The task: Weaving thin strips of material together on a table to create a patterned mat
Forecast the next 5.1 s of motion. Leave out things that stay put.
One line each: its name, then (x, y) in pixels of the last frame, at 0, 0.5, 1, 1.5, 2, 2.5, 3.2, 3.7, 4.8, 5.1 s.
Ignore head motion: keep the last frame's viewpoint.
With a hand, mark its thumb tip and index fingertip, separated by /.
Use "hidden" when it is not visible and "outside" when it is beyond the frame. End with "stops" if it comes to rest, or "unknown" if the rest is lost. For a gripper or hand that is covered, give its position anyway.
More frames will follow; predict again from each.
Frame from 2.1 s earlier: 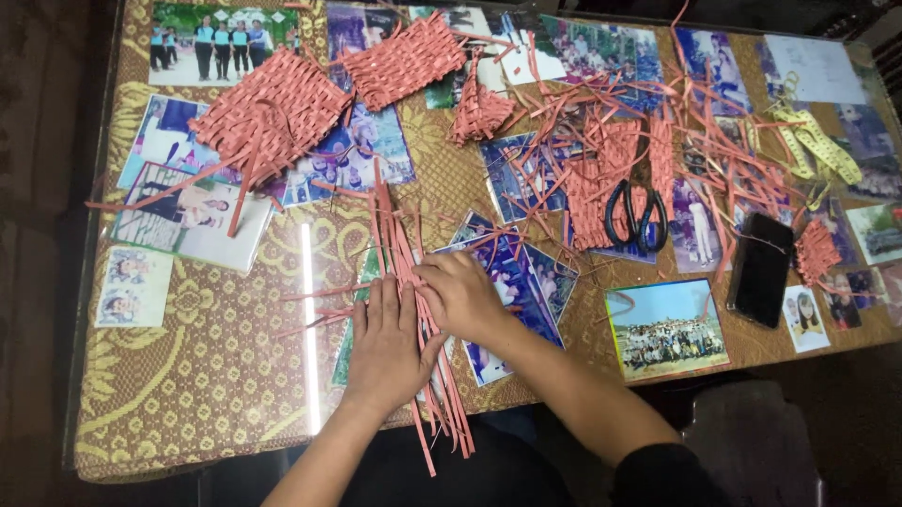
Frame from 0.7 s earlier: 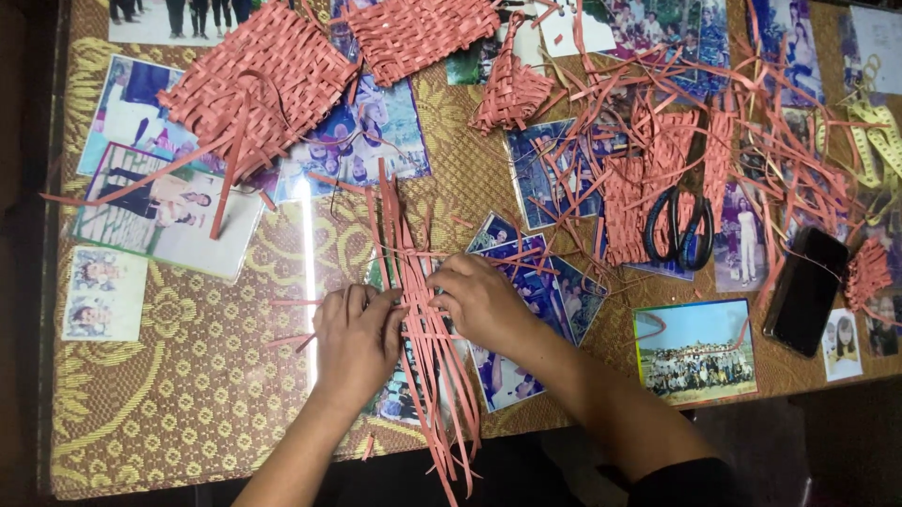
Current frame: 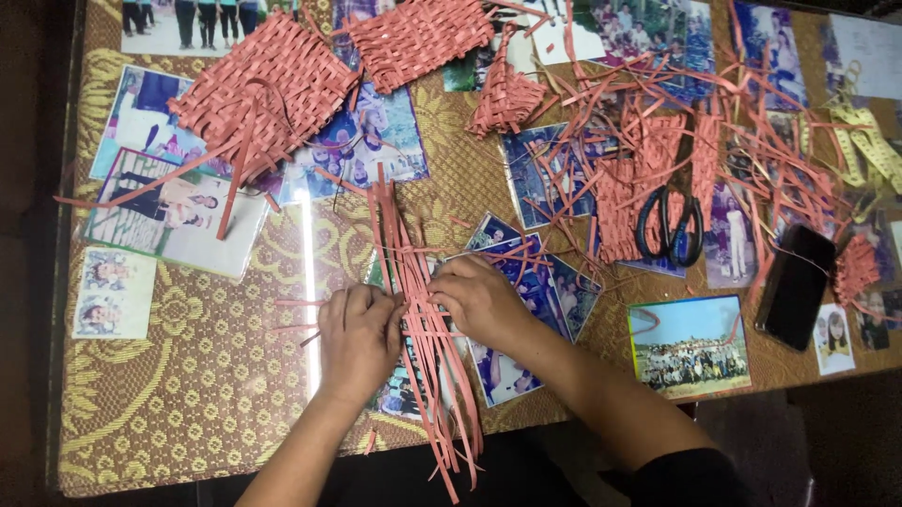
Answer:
left hand: (405, 308)/(399, 306) (403, 313)/(402, 306) (408, 331)/(411, 324) (417, 328)/(420, 315) (407, 327)/(418, 314) (408, 325)/(418, 313) (415, 334)/(422, 321) (410, 335)/(424, 321) (417, 330)/(421, 324) (420, 330)/(424, 324)
right hand: (431, 295)/(431, 292) (444, 295)/(441, 301) (448, 324)/(440, 316) (452, 322)/(447, 317) (447, 310)/(442, 306) (446, 307)/(440, 306) (464, 353)/(447, 323) (458, 337)/(447, 318) (454, 321)/(448, 313) (453, 319)/(449, 316)

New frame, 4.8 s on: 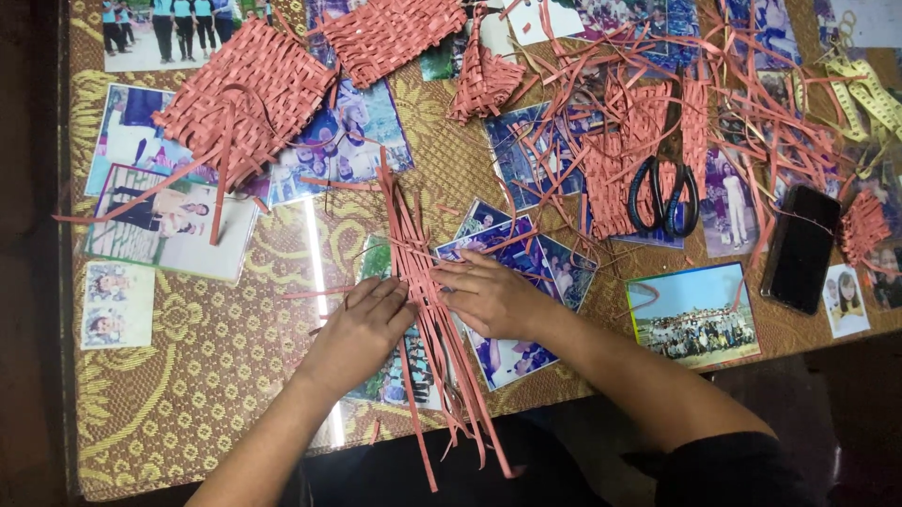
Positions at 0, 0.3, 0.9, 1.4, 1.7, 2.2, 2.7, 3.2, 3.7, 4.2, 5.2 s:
left hand: (408, 315)/(412, 310) (411, 316)/(414, 310) (408, 314)/(415, 306) (410, 311)/(419, 301) (407, 309)/(416, 295) (387, 311)/(398, 286) (390, 308)/(391, 291) (399, 307)/(399, 294) (403, 308)/(410, 299) (411, 316)/(425, 299) (435, 326)/(434, 288)
right hand: (445, 305)/(438, 297) (444, 303)/(440, 300) (446, 299)/(441, 286) (437, 290)/(437, 289) (442, 291)/(434, 281) (441, 295)/(428, 278) (442, 299)/(428, 278) (441, 303)/(427, 279) (438, 309)/(431, 294) (449, 298)/(444, 300) (434, 301)/(437, 266)

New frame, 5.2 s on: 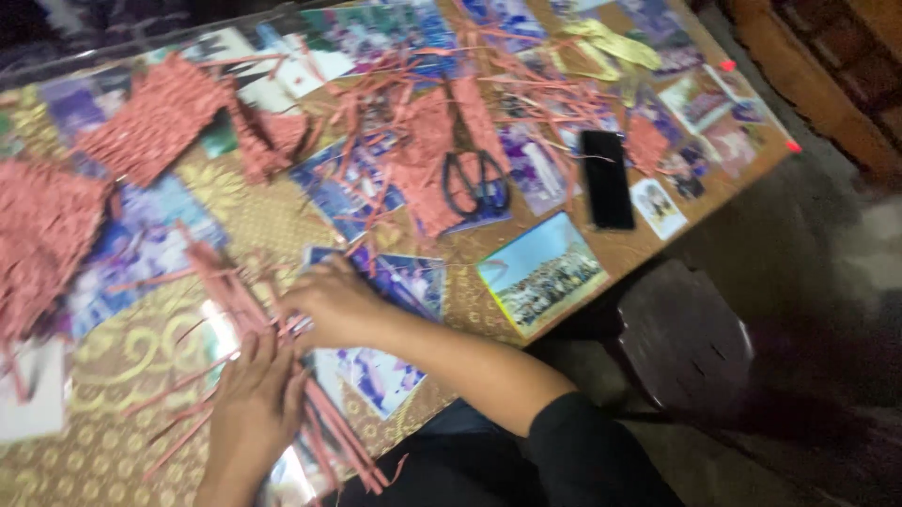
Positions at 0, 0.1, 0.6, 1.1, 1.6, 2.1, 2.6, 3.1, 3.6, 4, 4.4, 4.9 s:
short thin pink strip: hidden hidden hidden hidden hidden (375, 209) (402, 221) (369, 249) (409, 250) (423, 236) (416, 289) (416, 289)
left hand: (303, 376)/(292, 339) (296, 381)/(285, 342) (309, 365)/(298, 333) (312, 359)/(301, 329) (310, 361)/(298, 327) (310, 366)/(298, 329) (312, 368)/(298, 331) (314, 367)/(300, 329) (314, 368)/(300, 332) (309, 374)/(297, 337) stops
right hand: (297, 352)/(289, 317) (300, 349)/(289, 315) (302, 321)/(283, 302) (298, 317)/(280, 307) (306, 313)/(286, 303) (379, 198)/(367, 186) (402, 234)/(406, 215) (368, 259)/(359, 250) (400, 210)/(400, 209) (413, 231)/(406, 215) (529, 123)/(525, 122) (531, 113)/(533, 121)

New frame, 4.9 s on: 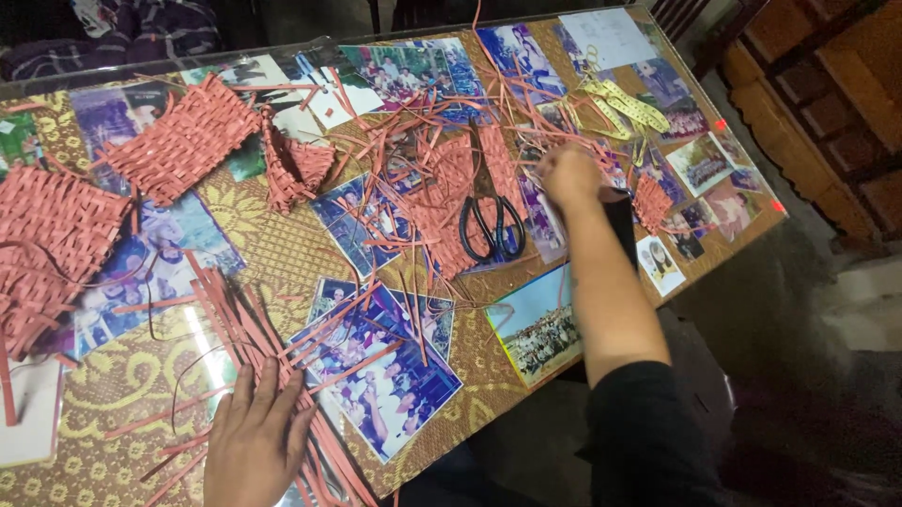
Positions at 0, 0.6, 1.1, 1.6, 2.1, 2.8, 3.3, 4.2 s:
long pink strip: (567, 146) (685, 75) (508, 110) (347, 333) (392, 361) (394, 342) (393, 332) (377, 382)
left hand: (313, 416)/(299, 374) (313, 416)/(301, 374) (312, 416)/(299, 378) (316, 408)/(302, 372) (315, 404)/(284, 358) (315, 406)/(291, 365) (305, 406)/(302, 372) (312, 425)/(300, 372)
right hand: (541, 167)/(543, 174) (623, 101)/(623, 101) (507, 136)/(514, 140) (380, 368)/(371, 339) (418, 389)/(413, 377) (408, 380)/(375, 368) (396, 384)/(381, 372) (343, 416)/(318, 413)

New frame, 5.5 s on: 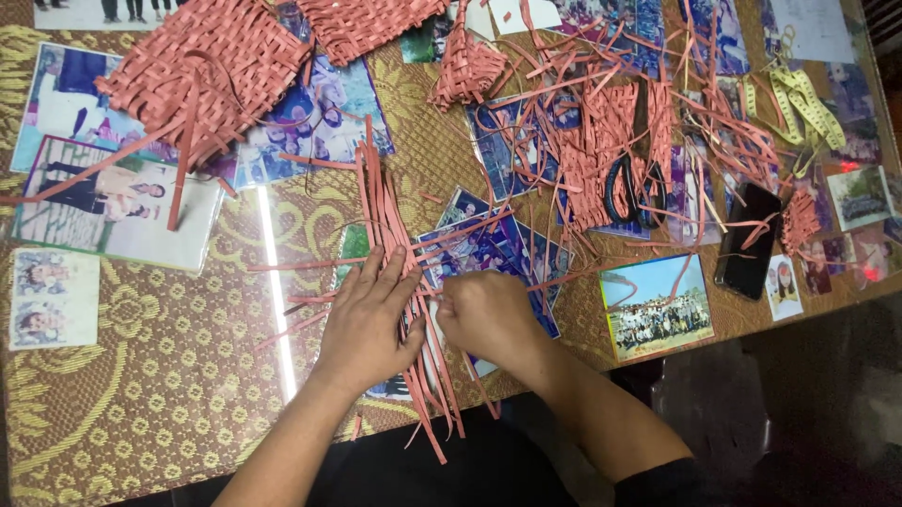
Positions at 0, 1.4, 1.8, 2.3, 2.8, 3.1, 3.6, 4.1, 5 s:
long pink strip: (536, 287) (549, 309) (555, 320) (559, 332) (552, 335) (547, 328) (538, 311) stops
left hand: (420, 326)/(418, 273) (417, 324)/(419, 275) (416, 319)/(419, 274) (417, 318)/(419, 275) (412, 322)/(416, 270) (407, 326)/(413, 271) (414, 332)/(414, 283) (414, 336)/(411, 293) (403, 338)/(413, 290)
right hand: (449, 308)/(460, 314) (450, 319)/(456, 322) (449, 322)/(456, 328) (446, 334)/(445, 341) (444, 320)/(444, 328) (442, 317)/(443, 323) (434, 312)/(441, 317) (439, 309)/(442, 313) (434, 316)/(437, 317)

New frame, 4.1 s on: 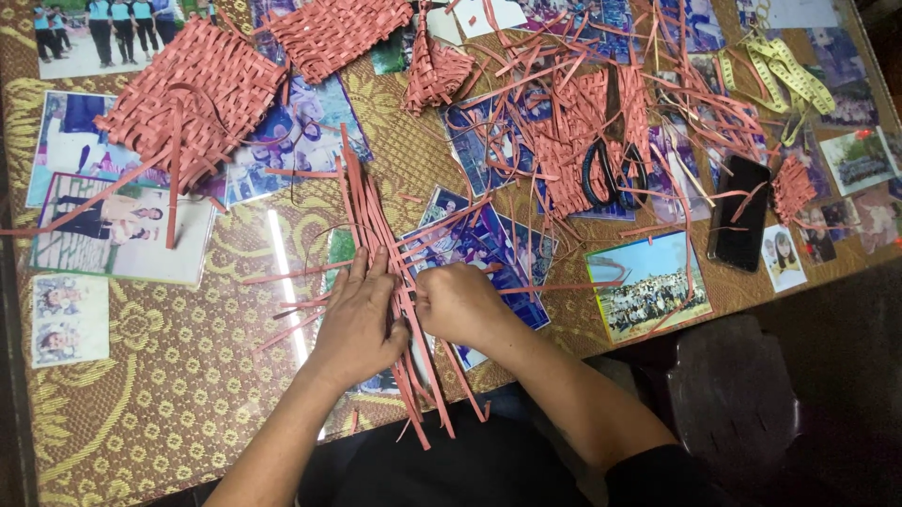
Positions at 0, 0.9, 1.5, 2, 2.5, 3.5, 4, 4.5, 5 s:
long pink strip: (516, 290) (517, 293) (516, 292) (494, 270) (491, 270) (504, 279) (493, 282) (486, 285) (487, 276)
right hand: (424, 300)/(428, 305) (420, 308)/(424, 309) (423, 304)/(427, 305) (430, 298)/(428, 309) (426, 303)/(424, 304) (416, 304)/(420, 307) (438, 304)/(435, 303) (438, 305)/(436, 307) (442, 297)/(441, 304)

